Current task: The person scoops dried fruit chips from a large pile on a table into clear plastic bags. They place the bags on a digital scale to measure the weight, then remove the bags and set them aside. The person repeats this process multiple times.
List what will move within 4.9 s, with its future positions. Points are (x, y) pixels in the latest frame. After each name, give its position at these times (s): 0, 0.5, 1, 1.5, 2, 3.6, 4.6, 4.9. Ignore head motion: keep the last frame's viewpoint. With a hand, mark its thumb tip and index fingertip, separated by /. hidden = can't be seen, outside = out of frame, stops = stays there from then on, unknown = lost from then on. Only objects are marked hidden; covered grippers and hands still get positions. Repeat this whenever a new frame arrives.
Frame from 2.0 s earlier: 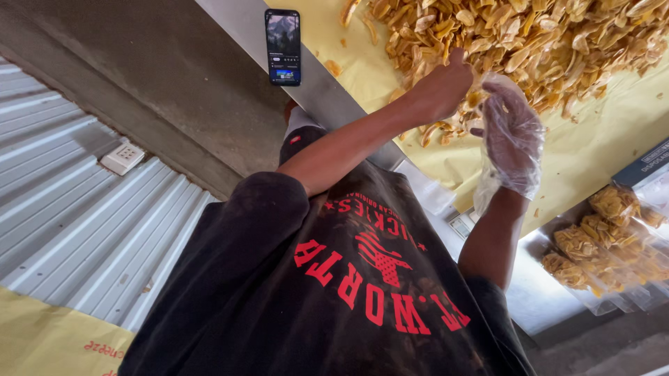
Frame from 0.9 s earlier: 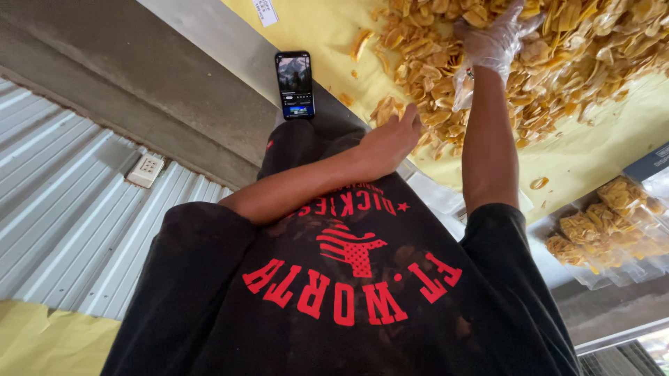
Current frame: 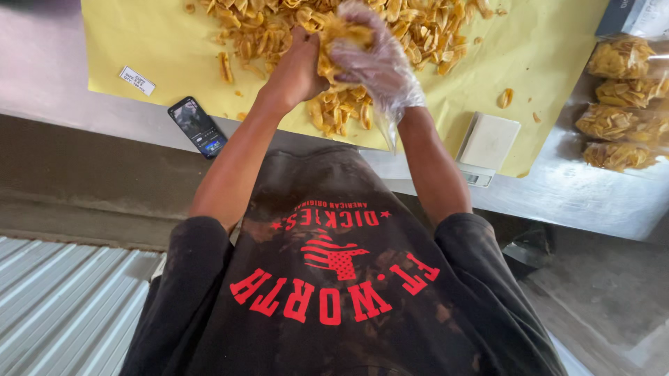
clear plastic bag of chips: (334, 96) (320, 79) (308, 92) (319, 82) (327, 91) (266, 130) (265, 145) (273, 143)
handful of dried fruit chips: hidden hidden outside outside (319, 55) hidden hidden hidden
left hand: (323, 86)/(319, 42) (300, 106)/(289, 60) (301, 138)/(295, 90) (304, 102)/(296, 55) (322, 83)/(316, 36) (274, 147)/(269, 101) (247, 134)/(247, 115) (254, 126)/(256, 103)
right hand: (337, 49)/(347, 13) outside outside (371, 7)/outside (339, 63)/(346, 25) (327, 96)/(319, 85) (300, 145)/(305, 145) (290, 142)/(313, 136)

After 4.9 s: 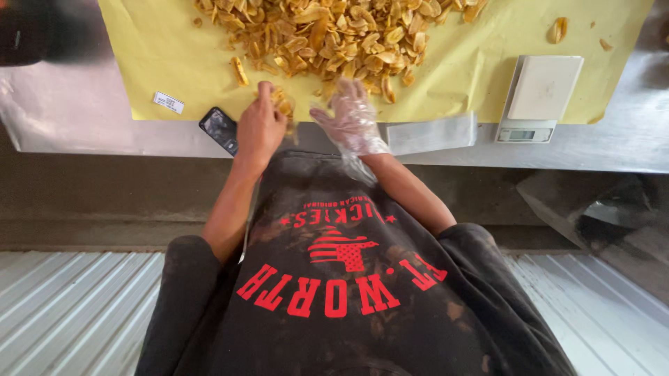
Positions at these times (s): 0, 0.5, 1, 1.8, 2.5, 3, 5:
clear plastic bag of chips: (281, 108) (472, 93) outside outside outside outside hidden
left hand: (274, 107)/(268, 83) (383, 92)/(388, 58) (561, 72)/(586, 45) (587, 66)/(595, 20) (367, 150)/(353, 154) (366, 157)/(356, 161) unknown
right hand: (313, 113)/(334, 101) (415, 108)/(421, 112) (627, 85)/(628, 93) (638, 75)/(647, 89) (505, 164)/(509, 175) outside unknown

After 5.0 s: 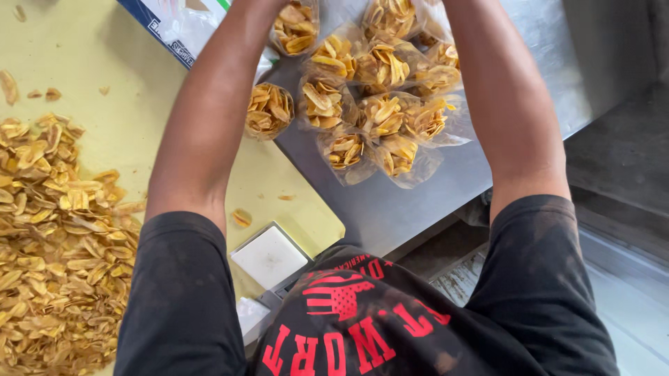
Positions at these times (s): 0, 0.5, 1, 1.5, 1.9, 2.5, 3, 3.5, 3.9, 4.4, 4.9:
clear plastic bag: hidden hidden (234, 296) (241, 280) (209, 268) (228, 341) (220, 351) (191, 361) (174, 370) outside outside

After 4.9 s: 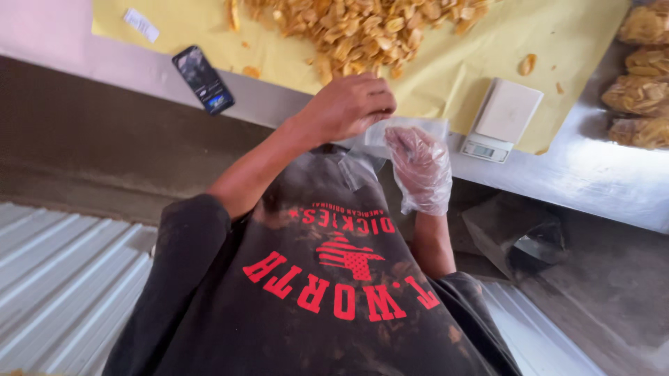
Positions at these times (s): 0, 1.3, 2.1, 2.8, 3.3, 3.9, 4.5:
clear plastic bag: (368, 148) (436, 123) (316, 78) (339, 95) (390, 133) (393, 114) (350, 111)
left hand: (385, 120)/(387, 111) (429, 105)/(449, 89) (295, 58)/(314, 29) (329, 94)/(343, 90) (381, 138)/(390, 138) (385, 108)/(378, 100) (330, 120)/(344, 95)
right hand: (389, 136)/(393, 133) (444, 124)/(444, 116) (325, 64)/(329, 57) (340, 109)/(337, 99) (380, 137)/(382, 130) (412, 118)/(416, 115) (364, 111)/(359, 106)

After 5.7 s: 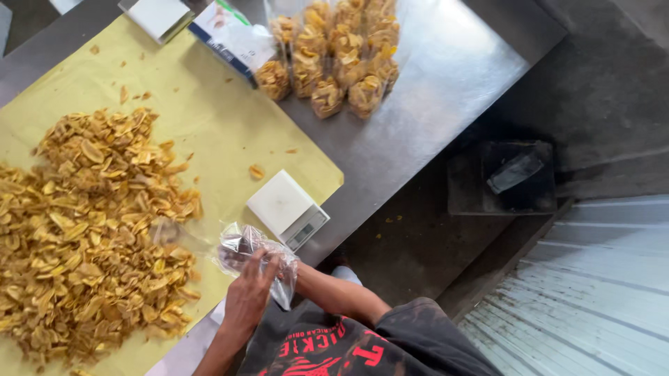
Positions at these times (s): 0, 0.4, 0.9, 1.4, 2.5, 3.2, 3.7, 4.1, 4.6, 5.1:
clear plastic bag: (238, 249) (247, 251) (248, 280) outside outside (163, 375) (203, 347) (211, 325) (214, 300) (173, 267)
left hand: (261, 282)/(275, 254) (280, 289)/(294, 262) (282, 325)/(288, 310) outside outside/(112, 356) (138, 350)/(151, 331) (174, 322)/(182, 314) (164, 312)/(189, 295) (195, 280)/(200, 264) (138, 276)/(127, 270)
right hand: (234, 273)/(227, 262) (240, 274)/(233, 261) (237, 291)/(230, 276) outside outside outside/(110, 366) outside/(153, 349) (173, 346)/(164, 335) (191, 319)/(171, 298) (198, 244)/(203, 242)

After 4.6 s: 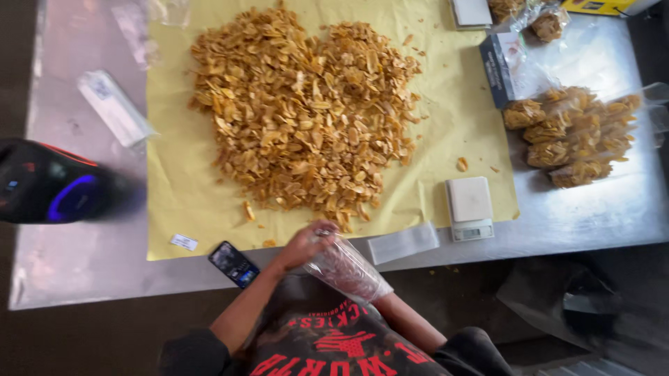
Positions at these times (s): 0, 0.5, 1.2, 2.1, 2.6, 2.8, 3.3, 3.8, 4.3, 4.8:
clear plastic bag: (343, 265) (321, 216) (281, 249) (259, 209) (281, 210) (286, 208) (269, 217) (267, 210) (278, 204) (276, 207)
handful of dried fruit chips: hidden hidden hidden (291, 116) (277, 163) (276, 180) hidden hidden hidden hidden
handful of dried fruit chips: hidden hidden hidden hidden hidden hidden hidden (285, 93) (314, 115) (263, 173)
left hand: (331, 238)/(335, 226) (296, 205)/(284, 193) (264, 265)/(260, 240) (241, 223)/(240, 204) (274, 198)/(271, 177) (273, 205)/(266, 186) (253, 230)/(242, 199) (251, 232)/(245, 204) (259, 210)/(254, 181) (270, 203)/(254, 172)
right hand: (318, 268)/(317, 242) (350, 211)/(350, 211) (244, 137)/(280, 92) (279, 132)/(281, 129) (265, 178)/(276, 148) (272, 181)/(271, 165) (301, 75)/(324, 54) (284, 116)/(290, 86) (303, 119)/(320, 99) (271, 171)/(271, 156)

